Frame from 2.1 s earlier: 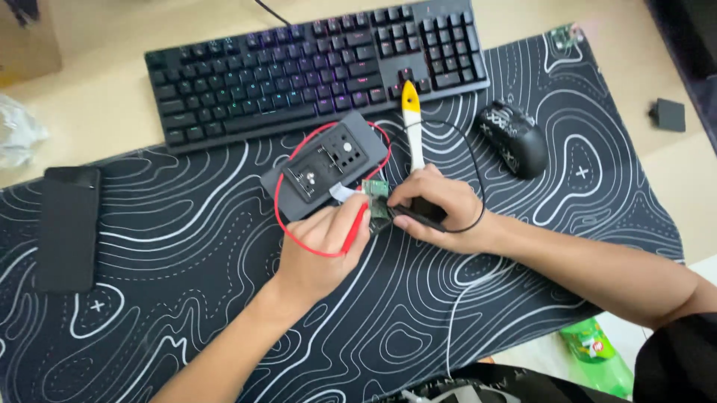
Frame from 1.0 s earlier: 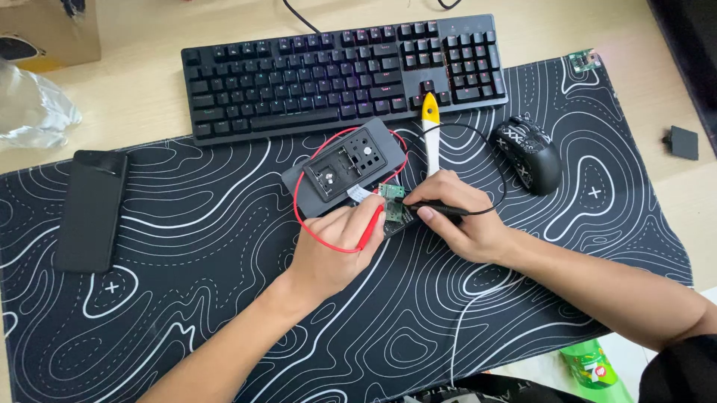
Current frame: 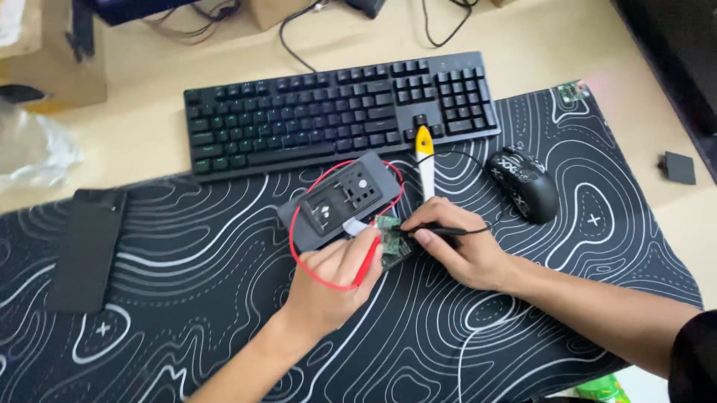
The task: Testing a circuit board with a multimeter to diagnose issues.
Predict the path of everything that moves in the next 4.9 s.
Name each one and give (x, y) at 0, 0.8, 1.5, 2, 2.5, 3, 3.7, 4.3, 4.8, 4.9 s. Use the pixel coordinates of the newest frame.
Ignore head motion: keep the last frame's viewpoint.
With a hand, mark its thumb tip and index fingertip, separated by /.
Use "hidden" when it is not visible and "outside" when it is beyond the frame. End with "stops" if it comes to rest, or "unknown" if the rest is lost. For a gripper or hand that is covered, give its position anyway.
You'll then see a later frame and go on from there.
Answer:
black multimeter probe: (439, 231) (444, 232) (438, 245) (439, 234) (443, 234) stops
right hand: (417, 231)/(404, 227) (423, 232)/(408, 225) (420, 246)/(405, 235) (419, 236)/(402, 228) (420, 233)/(407, 226) (421, 233)/(407, 225) (421, 229)/(408, 223) (423, 234)/(408, 225) stops

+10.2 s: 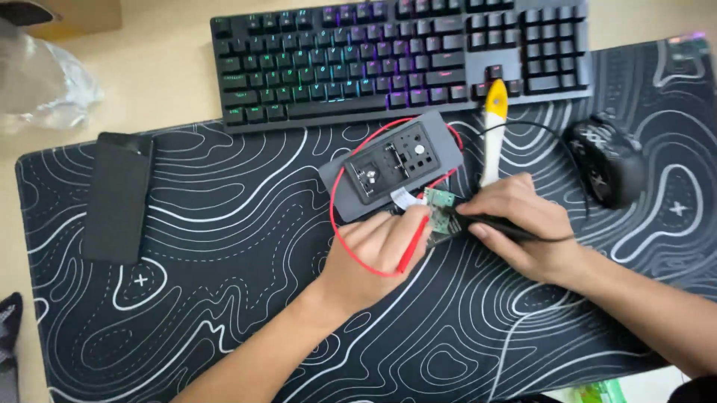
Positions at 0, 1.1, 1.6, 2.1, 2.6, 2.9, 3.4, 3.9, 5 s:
black multimeter probe: (501, 228) (498, 238) (499, 232) (491, 216) (502, 210) (515, 194) (511, 216) (509, 226) (501, 223)
left hand: (424, 226)/(423, 211) (425, 226)/(423, 212) (424, 226)/(423, 212) (426, 236)/(422, 215) (421, 230)/(418, 222) (421, 227)/(415, 227) (420, 229)/(419, 220) (423, 228)/(420, 223) (429, 226)/(427, 213)
right hand: (473, 226)/(462, 210) (463, 229)/(452, 229) (466, 225)/(453, 223) (460, 216)/(448, 213) (473, 202)/(459, 206) (488, 184)/(475, 194) (482, 209)/(465, 197) (477, 213)/(458, 215) (472, 216)/(452, 209)

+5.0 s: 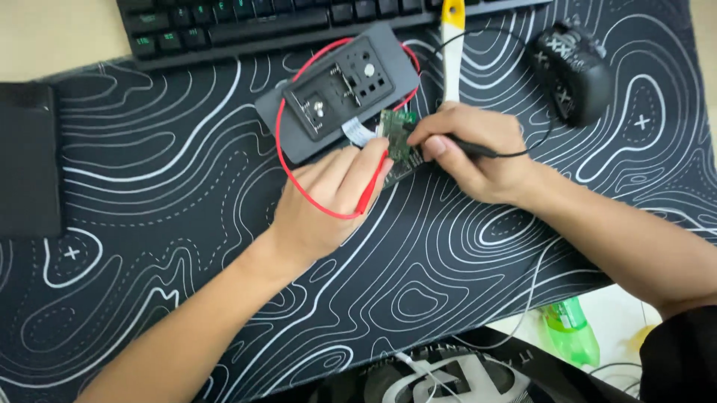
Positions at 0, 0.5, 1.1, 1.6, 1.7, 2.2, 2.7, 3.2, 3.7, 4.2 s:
black multimeter probe: (464, 147) (460, 147) (458, 144) (458, 140) (460, 140) (463, 141) (472, 148) (475, 150) (476, 146) (479, 145)
right hand: (432, 141)/(411, 138) (430, 136)/(408, 145) (429, 135)/(405, 140) (424, 134)/(407, 121) (425, 132)/(409, 121) (427, 134)/(413, 130) (431, 138)/(414, 143) stops

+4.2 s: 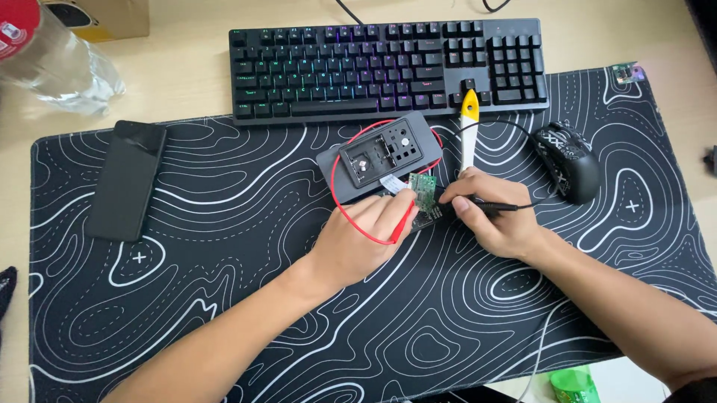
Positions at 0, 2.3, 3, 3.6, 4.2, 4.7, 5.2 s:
red multimeter probe: (403, 222) (440, 192) (446, 194) (442, 196) (448, 201) (418, 196) (416, 201)
black multimeter probe: (490, 206) (462, 199) (477, 204) (465, 202) (465, 209) (468, 207) (488, 218)
green circuit board with ribbon cable: (422, 191) (433, 197) (436, 201) (434, 199) (434, 204) (434, 208) (392, 216)
right hand: (452, 195)/(439, 200) (445, 201)/(447, 187) (456, 199)/(458, 187) (448, 203)/(444, 193) (444, 209)/(449, 201) (455, 209)/(453, 198) (457, 224)/(455, 213)

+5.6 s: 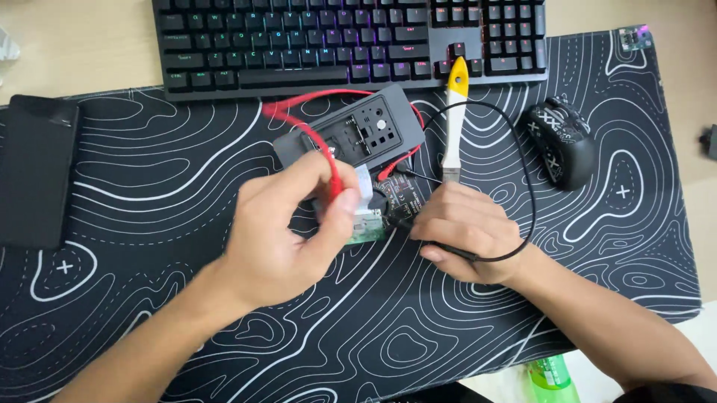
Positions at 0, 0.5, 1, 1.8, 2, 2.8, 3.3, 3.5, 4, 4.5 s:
red multimeter probe: (336, 188) (341, 198) (338, 202) (355, 203) (331, 201) (366, 193) (366, 196) (370, 204) (370, 212) (368, 211)
black multimeter probe: (451, 250) (470, 217) (479, 210) (458, 193) (456, 194) (461, 202) (457, 194) stops
green circuit board with ribbon cable: (363, 226) (367, 228) (388, 200) (396, 189) (395, 191) (405, 191) stops
left hand: (354, 192)/(356, 200) (349, 210)/(342, 216) (369, 196)/(364, 202) (373, 193)/(364, 202) (367, 194)/(349, 219) (378, 197)/(384, 181) (378, 202)/(382, 184) (383, 208)/(387, 185) (383, 206)/(395, 190) (381, 206)/(391, 192)
right hand: (423, 250)/(416, 233) (443, 219)/(432, 205) (451, 208)/(443, 196) (435, 189)/(429, 180) (431, 189)/(426, 180) (439, 197)/(432, 188) (432, 192)/(424, 182) stops

